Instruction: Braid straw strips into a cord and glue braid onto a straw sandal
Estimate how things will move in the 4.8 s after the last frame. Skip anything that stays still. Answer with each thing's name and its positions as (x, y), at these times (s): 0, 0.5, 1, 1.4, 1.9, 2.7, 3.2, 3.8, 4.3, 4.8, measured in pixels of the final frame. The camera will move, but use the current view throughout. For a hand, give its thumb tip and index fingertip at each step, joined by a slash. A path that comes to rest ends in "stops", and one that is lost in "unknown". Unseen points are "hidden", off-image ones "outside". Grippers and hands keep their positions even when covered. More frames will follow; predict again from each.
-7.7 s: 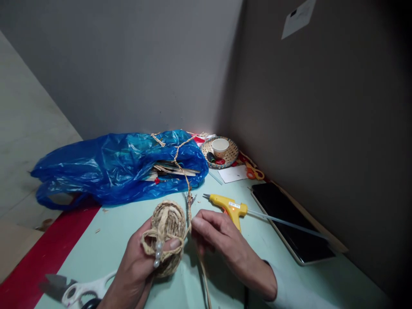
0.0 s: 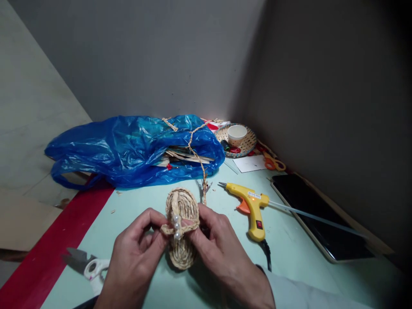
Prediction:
woven straw sandal with pearls: (182, 228) (183, 227) (182, 226) (173, 225) (151, 247) (184, 274) (185, 238) (183, 253) (177, 241) (171, 231)
left hand: (172, 225)/(166, 232) (168, 224)/(161, 233) (170, 219)/(164, 228) (169, 213)/(156, 220) (160, 224)/(151, 205) (189, 243)/(189, 210) (181, 217)/(179, 197) (182, 231)/(180, 224) unknown
right hand: (185, 220)/(185, 232) (185, 220)/(187, 234) (185, 219)/(183, 228) (171, 238)/(169, 226) (204, 197)/(198, 195) (181, 247)/(188, 249) (197, 222)/(197, 227) (191, 228)/(190, 236) (251, 193)/(242, 202) (256, 211)/(265, 224)

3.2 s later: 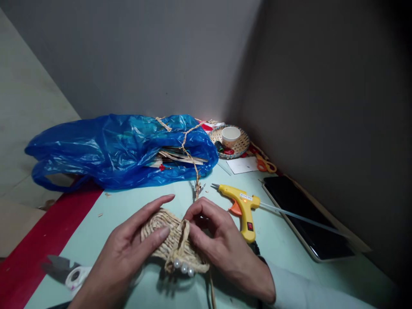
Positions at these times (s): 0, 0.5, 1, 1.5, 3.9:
woven straw sandal with pearls: (175, 242) (173, 258) (166, 246) (161, 235) (136, 235)
left hand: (171, 221)/(171, 199) (172, 235)/(170, 227) unknown
right hand: (188, 226)/(188, 230) (182, 232)/(181, 240) (242, 196)/(233, 204) (247, 212)/(256, 225) unknown

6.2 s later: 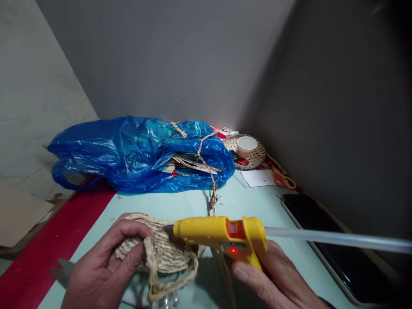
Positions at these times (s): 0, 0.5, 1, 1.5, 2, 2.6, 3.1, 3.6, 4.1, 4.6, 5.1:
woven straw sandal with pearls: (158, 251) (154, 253) (161, 249) (188, 281) (198, 276) (196, 284) (196, 288) (195, 287) (200, 259) (212, 257) (224, 251)
yellow hot glue gun: (225, 236) (220, 217) (258, 215) (255, 220) stops
left hand: (144, 236)/(144, 238) (135, 238)/(131, 237) (154, 230)/(149, 230) (177, 260)/(178, 269) (190, 259)/(186, 233) (196, 262)/(184, 246) (203, 266)/(185, 253) (206, 268)/(187, 260) (196, 239)/(175, 234) (209, 244)/(197, 227) (215, 233)/(209, 244)
right hand: (236, 270)/(222, 236) (235, 218)/(231, 262) (268, 214)/(256, 232) (252, 261)/(240, 254) (230, 267)/(221, 270) (227, 269)/(216, 271) (224, 275)/(214, 277) (224, 274)/(214, 279) (229, 239)/(214, 224) (237, 239)/(215, 207) (242, 232)/(223, 205)

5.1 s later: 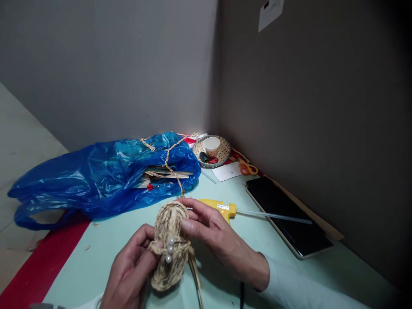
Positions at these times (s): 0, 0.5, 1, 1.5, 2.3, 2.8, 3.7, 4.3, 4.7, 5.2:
woven straw sandal with pearls: (170, 246) (164, 241) (168, 242) (168, 239) (181, 223) (181, 220) (168, 239) (178, 223) (179, 223) (172, 237)
left hand: (162, 233)/(164, 244) (159, 230)/(161, 231) unknown
right hand: (179, 225)/(172, 206) (164, 246)/(163, 230) (168, 232)/(162, 230) (169, 233)/(162, 226) (185, 215)/(177, 214) (186, 210)/(183, 215) (171, 235)/(165, 232) (181, 218)/(174, 215) (184, 217)/(177, 216) (172, 230)/(165, 221)

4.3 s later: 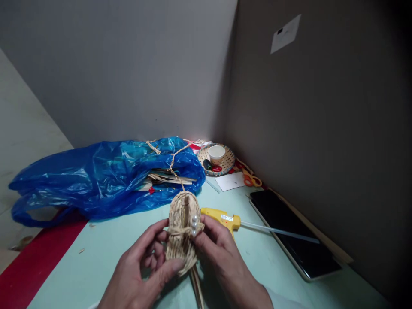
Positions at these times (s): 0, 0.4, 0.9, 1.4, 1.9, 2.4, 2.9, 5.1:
woven straw sandal with pearls: (183, 232) (185, 232) (177, 245) (174, 252) (177, 244) (190, 226) (179, 242) (183, 236)
left hand: (181, 246)/(173, 224) (167, 233)/(157, 223) (170, 236)/(153, 218) (176, 252)/(156, 230) (164, 235)/(155, 213) (153, 234)/(149, 225) (159, 235)/(163, 228) (65, 255)/(58, 263)
right hand: (187, 226)/(180, 222) (190, 225)/(182, 223) (179, 238)/(170, 228) (175, 250)/(168, 253) (179, 237)/(171, 227) (196, 220)/(186, 211) (183, 235)/(174, 222) (186, 230)/(180, 223)

